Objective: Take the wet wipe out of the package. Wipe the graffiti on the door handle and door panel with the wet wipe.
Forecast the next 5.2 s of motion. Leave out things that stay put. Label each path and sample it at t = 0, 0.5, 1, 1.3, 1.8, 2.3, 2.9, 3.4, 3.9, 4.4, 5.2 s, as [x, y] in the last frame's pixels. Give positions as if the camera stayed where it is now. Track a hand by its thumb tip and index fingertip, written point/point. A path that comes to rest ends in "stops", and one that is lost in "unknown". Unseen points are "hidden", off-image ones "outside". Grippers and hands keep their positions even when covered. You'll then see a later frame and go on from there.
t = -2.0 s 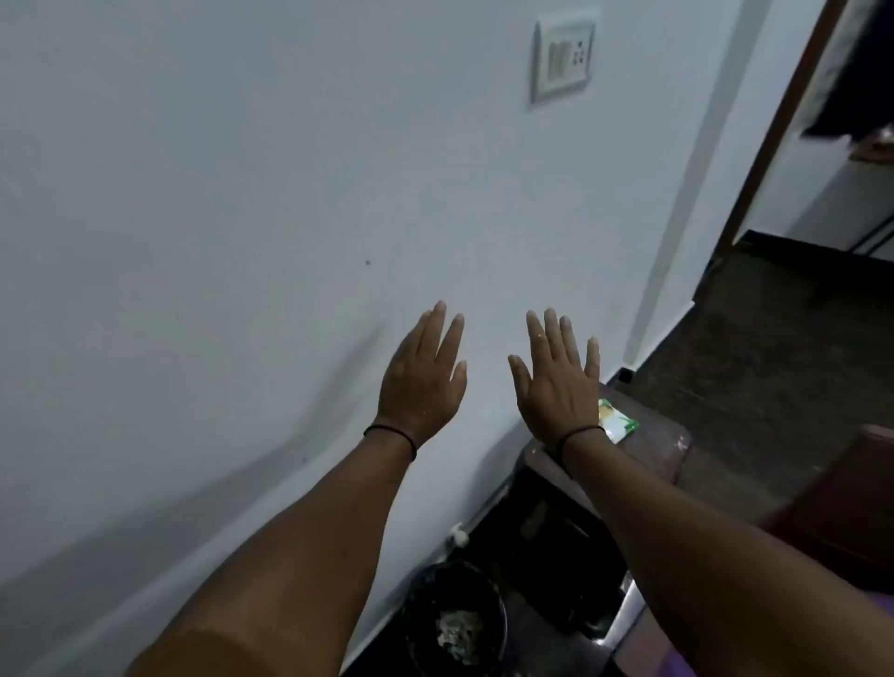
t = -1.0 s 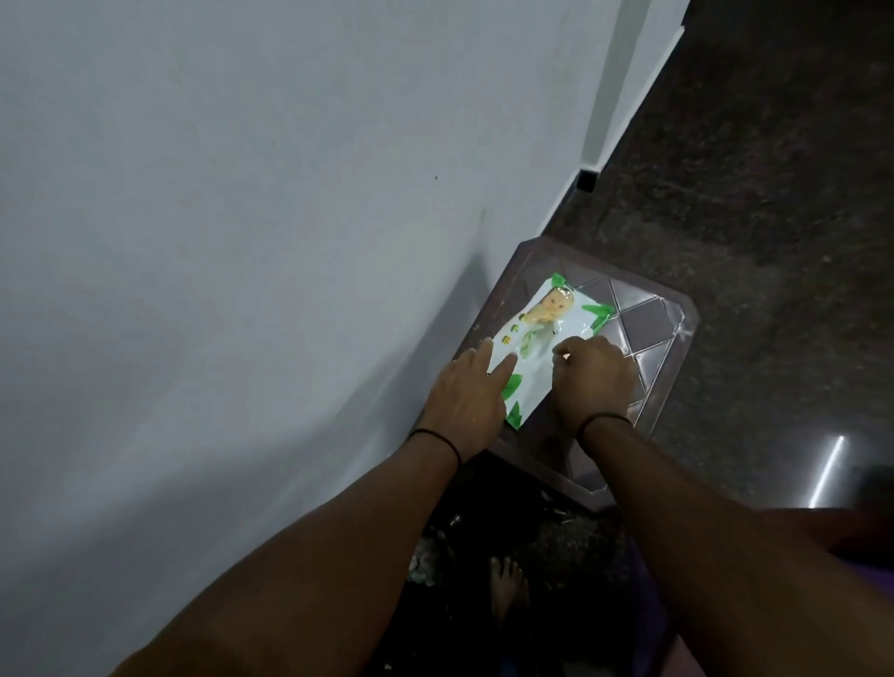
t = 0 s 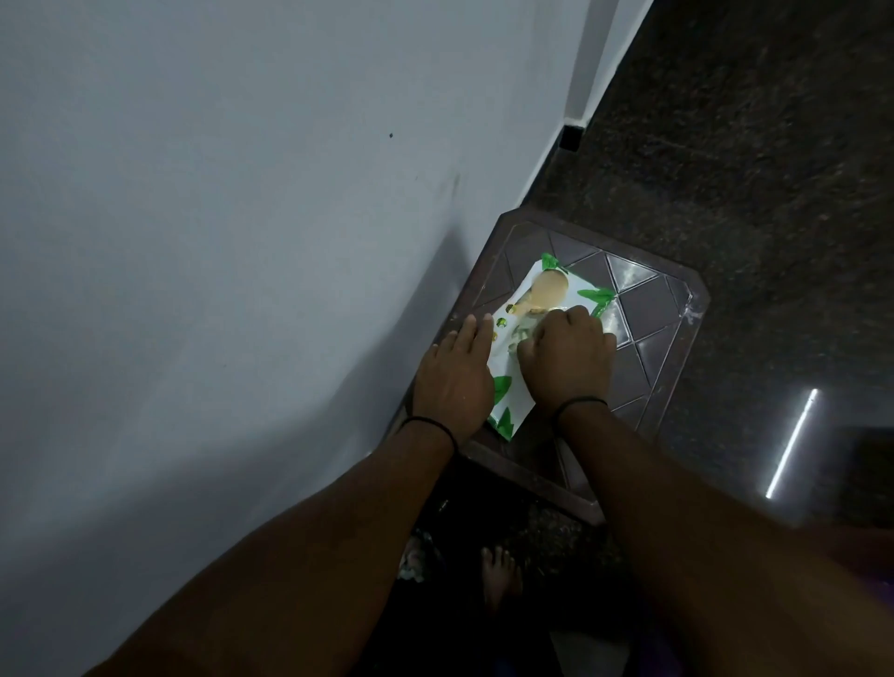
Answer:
white and green wet wipe package: [531, 339] [531, 343] [535, 359] [524, 354] [535, 359] [526, 367] [520, 353] [515, 352] [515, 351] [515, 351] hidden
pale green wet wipe: hidden hidden hidden hidden hidden hidden [527, 349] [545, 352] [499, 362] [387, 369] hidden
left hand: [483, 367]/[483, 315] [484, 373]/[480, 318] [478, 373]/[463, 362] [467, 370]/[460, 366] [460, 358]/[454, 362] [481, 386]/[469, 385] [462, 383]/[449, 383] [463, 363]/[445, 353] [487, 365]/[494, 364] [341, 336]/[359, 373] unknown
right hand: [532, 341]/[546, 341] [519, 348]/[528, 354] [531, 352]/[528, 359] [520, 360]/[506, 357] [539, 349]/[542, 339] [518, 360]/[520, 336] [515, 356]/[526, 350] [547, 340]/[540, 353] [525, 366]/[519, 361] [416, 364]/[416, 372] unknown

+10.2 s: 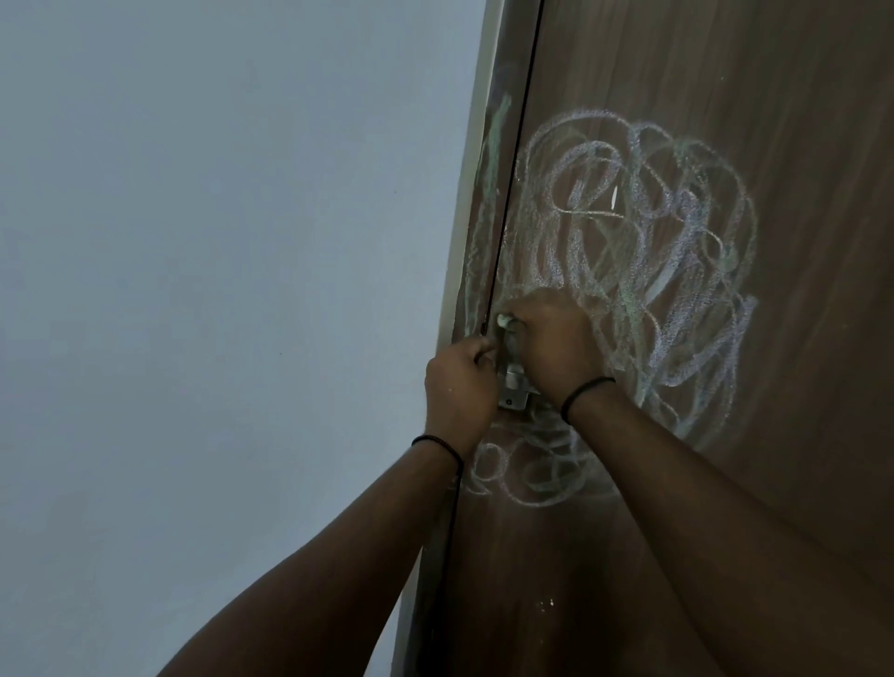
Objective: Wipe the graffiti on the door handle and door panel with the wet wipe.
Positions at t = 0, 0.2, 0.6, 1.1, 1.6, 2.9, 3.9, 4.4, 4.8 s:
pale green wet wipe: [504, 321] [533, 323] [541, 332] [538, 364] [543, 335] [547, 329] [528, 325] [519, 323] [509, 335]
left hand: [477, 357]/[498, 344] [478, 358]/[496, 341] [490, 346]/[509, 344] [489, 340]/[509, 319] [487, 345]/[508, 321] [485, 351]/[495, 326] [473, 349]/[489, 332] [467, 350]/[482, 331] [461, 342]/[463, 315]
right hand: [526, 325]/[508, 325] [548, 321]/[535, 317] [546, 338]/[545, 326] [542, 359]/[540, 365] [548, 333]/[548, 341] [551, 337]/[546, 336] [524, 318]/[496, 321] [548, 315]/[517, 310] [516, 341]/[501, 351]

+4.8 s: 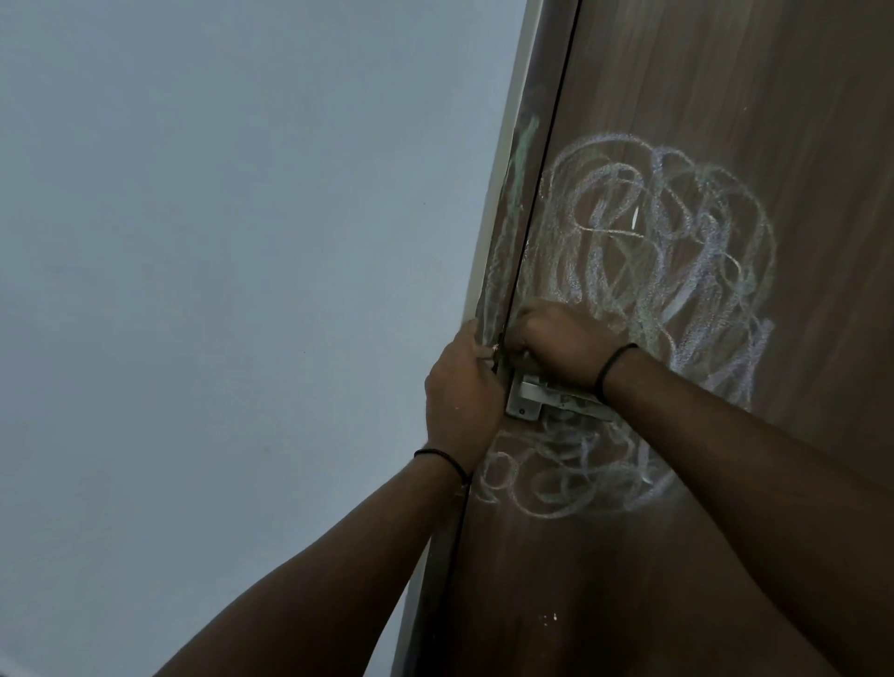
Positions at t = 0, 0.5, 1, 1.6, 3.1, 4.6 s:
pale green wet wipe: [526, 345] [513, 359] [567, 342] [544, 341] [549, 372] [553, 326]
left hand: [480, 349]/[482, 323] [470, 361]/[472, 330] [498, 365]/[510, 353] [503, 367]/[508, 345] [497, 368]/[496, 343] [513, 366]/[527, 356]
right hand: [533, 351]/[517, 361] [524, 353]/[501, 343] [560, 347]/[562, 339] [547, 346]/[545, 352] [551, 362]/[558, 376] [559, 333]/[551, 325]

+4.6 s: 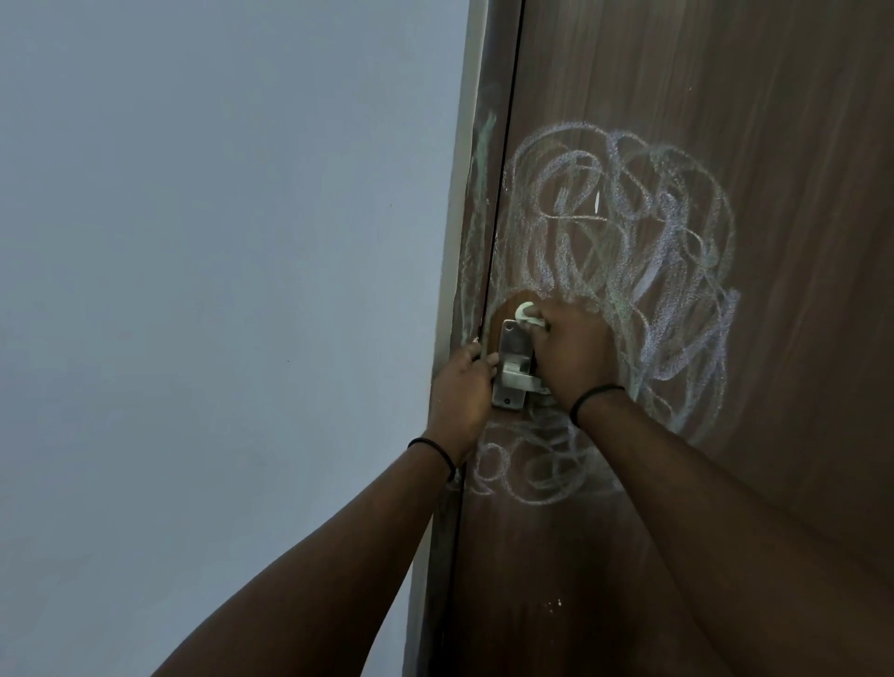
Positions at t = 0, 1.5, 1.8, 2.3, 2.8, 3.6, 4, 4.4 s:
pale green wet wipe: [528, 314] [508, 363] [506, 369] [558, 375] [565, 381] [534, 373] [542, 361] [514, 344]
left hand: [493, 356]/[506, 346] [489, 369]/[502, 372] [491, 369]/[502, 374] [496, 357]/[510, 366] [496, 356]/[512, 371] [508, 355]/[513, 339] [537, 360]/[538, 348] [503, 340]/[505, 329]
right hand: [535, 320]/[526, 313] [519, 358]/[506, 360] [526, 360]/[505, 366] [557, 366]/[547, 367] [559, 371]/[558, 375] [526, 357]/[539, 364] [540, 365]/[549, 347] [528, 341]/[513, 338]

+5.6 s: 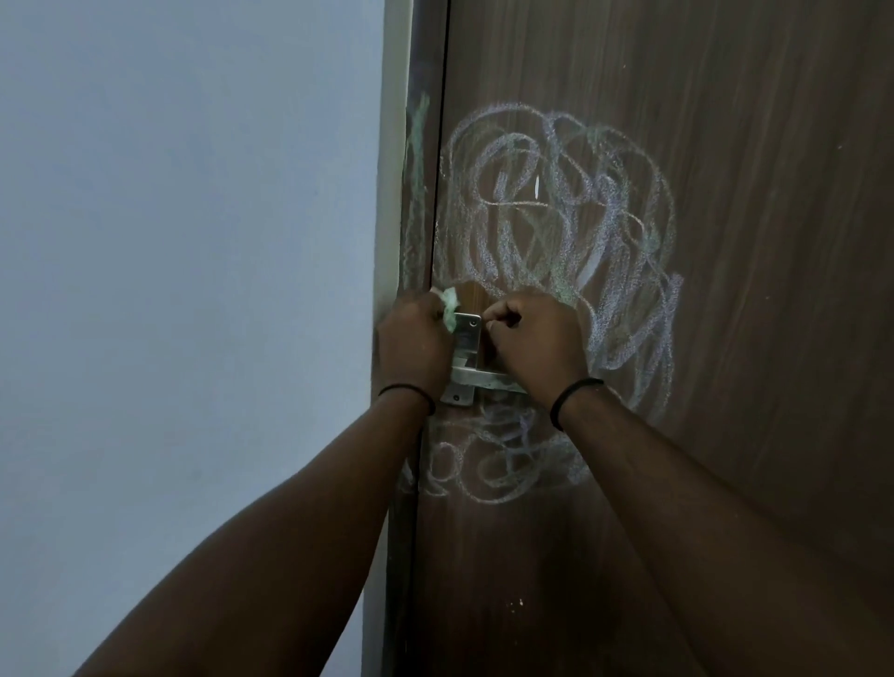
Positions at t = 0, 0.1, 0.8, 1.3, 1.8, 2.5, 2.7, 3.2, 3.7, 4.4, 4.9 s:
pale green wet wipe: [447, 306] [443, 331] [438, 384] [445, 397] [458, 409] [469, 401] [467, 391] [460, 400] [458, 411] [459, 399] [459, 392]
left hand: [435, 317]/[444, 316] [431, 333]/[441, 333] [428, 384]/[441, 383] [423, 403]/[433, 403] [438, 420]/[456, 422] [422, 408]/[428, 388] [421, 409]/[429, 393] [419, 392]/[437, 369] [418, 391]/[435, 371] [427, 415]/[443, 414] [443, 383]/[452, 389]
right hand: [495, 321]/[481, 322] [495, 329]/[480, 328] [509, 325]/[496, 325] [478, 405]/[470, 404] [468, 409]/[467, 417] [487, 400]/[490, 395] [476, 388]/[476, 389] [473, 395]/[473, 397] [467, 408]/[470, 407] [469, 396]/[473, 409] [480, 410]/[464, 413]

